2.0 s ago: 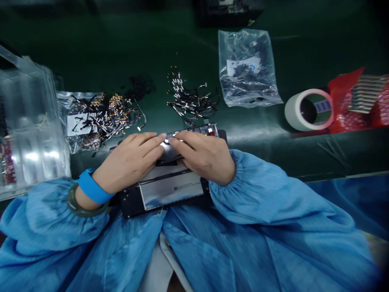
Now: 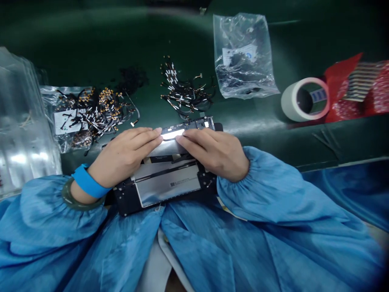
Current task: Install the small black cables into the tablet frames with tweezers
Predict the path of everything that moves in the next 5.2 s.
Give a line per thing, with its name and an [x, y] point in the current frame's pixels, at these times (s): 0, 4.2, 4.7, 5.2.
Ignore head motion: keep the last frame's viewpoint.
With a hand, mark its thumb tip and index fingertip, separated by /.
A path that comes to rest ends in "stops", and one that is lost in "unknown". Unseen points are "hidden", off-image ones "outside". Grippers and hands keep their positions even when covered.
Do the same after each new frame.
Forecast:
open black tablet frame: [167, 167] outside stops
black tweezers: hidden outside [308, 88] [287, 87]
right hand: [189, 145]/[177, 139] outside [272, 84]/[276, 84] [261, 81]/[264, 82]

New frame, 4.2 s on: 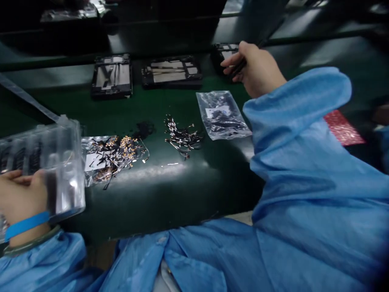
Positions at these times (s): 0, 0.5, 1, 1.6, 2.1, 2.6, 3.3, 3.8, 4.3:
open black tablet frame: [227, 58] [227, 58] [227, 58] [227, 58] [227, 58] [227, 58] [227, 58] [227, 58] [197, 41]
black tweezers: [240, 65] [269, 136] [258, 133] [255, 132] [253, 132] [220, 160] [209, 159] [278, 131] [285, 132]
small black cable with white strip: hidden hidden [120, 152] [138, 157] [143, 157] [179, 171] [171, 166] hidden hidden
right hand: [246, 39]/[223, 68] [244, 134]/[248, 132] [238, 130]/[241, 129] [238, 128]/[236, 128] [236, 129]/[237, 130] [210, 161]/[207, 160] [209, 152]/[206, 158] [276, 122]/[269, 128] [287, 124]/[280, 129]

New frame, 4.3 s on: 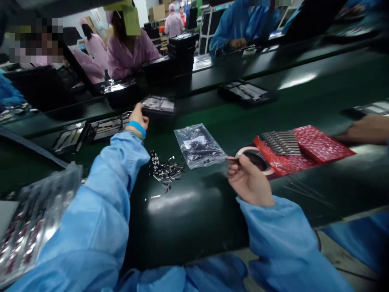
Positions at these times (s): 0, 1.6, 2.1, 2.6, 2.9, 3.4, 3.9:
open black tablet frame: [158, 106] [152, 251] stops
black tweezers: [242, 161] [240, 170] [204, 179] [175, 192] [171, 199] [153, 216] [156, 210]
small black cable with white strip: hidden hidden [116, 192] [129, 194] [123, 195] [132, 200] [128, 190]
right hand: [239, 154]/[240, 158] [232, 158]/[238, 165] [188, 180]/[195, 181] [158, 198]/[164, 197] [159, 202]/[161, 203] [146, 207]/[140, 205] [151, 196]/[147, 200]

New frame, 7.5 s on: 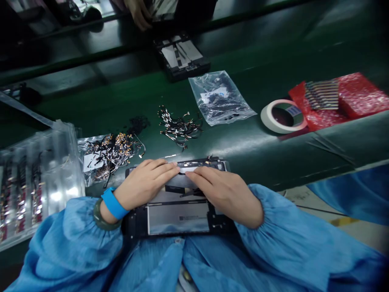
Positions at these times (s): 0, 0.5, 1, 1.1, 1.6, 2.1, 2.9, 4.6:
open black tablet frame: [179, 199] [180, 199] [180, 198] [180, 199] [182, 198] [178, 202] [178, 180] [184, 187]
black tweezers: [191, 193] [194, 195] [193, 194] [193, 194] [250, 190] [244, 192] hidden hidden
small black cable with white strip: [182, 172] [183, 172] [183, 171] [183, 172] [184, 171] [179, 171] [155, 146] [161, 148]
left hand: [165, 179]/[178, 170] [167, 180]/[179, 173] [167, 180]/[179, 172] [167, 180]/[179, 172] [171, 172]/[171, 161] [170, 157]/[158, 166] [150, 137]/[133, 150] unknown
right hand: [198, 180]/[188, 175] [201, 180]/[191, 173] [200, 180]/[191, 172] [198, 180]/[190, 172] [237, 183]/[232, 177] [229, 187]/[225, 196] [234, 183]/[224, 195] [223, 189]/[213, 184]

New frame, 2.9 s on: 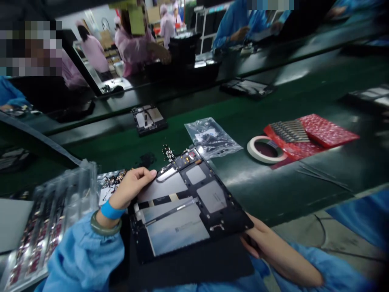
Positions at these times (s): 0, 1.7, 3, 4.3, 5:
open black tablet frame: [182, 207] [190, 218] [169, 223] [174, 225] [172, 227]
small black cable with white strip: [163, 178] [168, 180] [161, 196] [163, 198] [161, 200]
right hand: [234, 212]/[231, 228] [226, 219]/[219, 216] [210, 207]/[199, 194] [207, 208]/[196, 197] [208, 210]/[196, 198]

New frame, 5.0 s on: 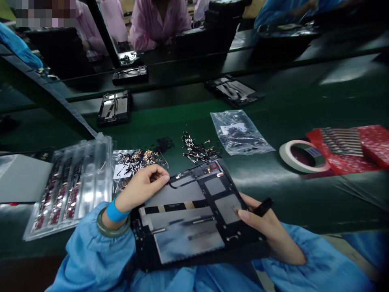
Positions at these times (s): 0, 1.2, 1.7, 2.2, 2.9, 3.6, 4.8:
open black tablet frame: [193, 215] [144, 103] [138, 104] stops
open black tablet frame: [233, 90] [233, 90] [215, 83] [200, 77] [199, 219] [198, 212] [198, 216]
black tweezers: [263, 208] hidden hidden hidden [325, 162] [275, 150] [214, 175]
left hand: [170, 176]/[167, 181] [99, 188]/[101, 187] [94, 179]/[95, 178] [150, 154]/[155, 154] [163, 190]/[160, 185] [167, 187]/[163, 176] [201, 194]/[193, 190]
right hand: [234, 206]/[216, 191] [166, 92]/[167, 95] unknown

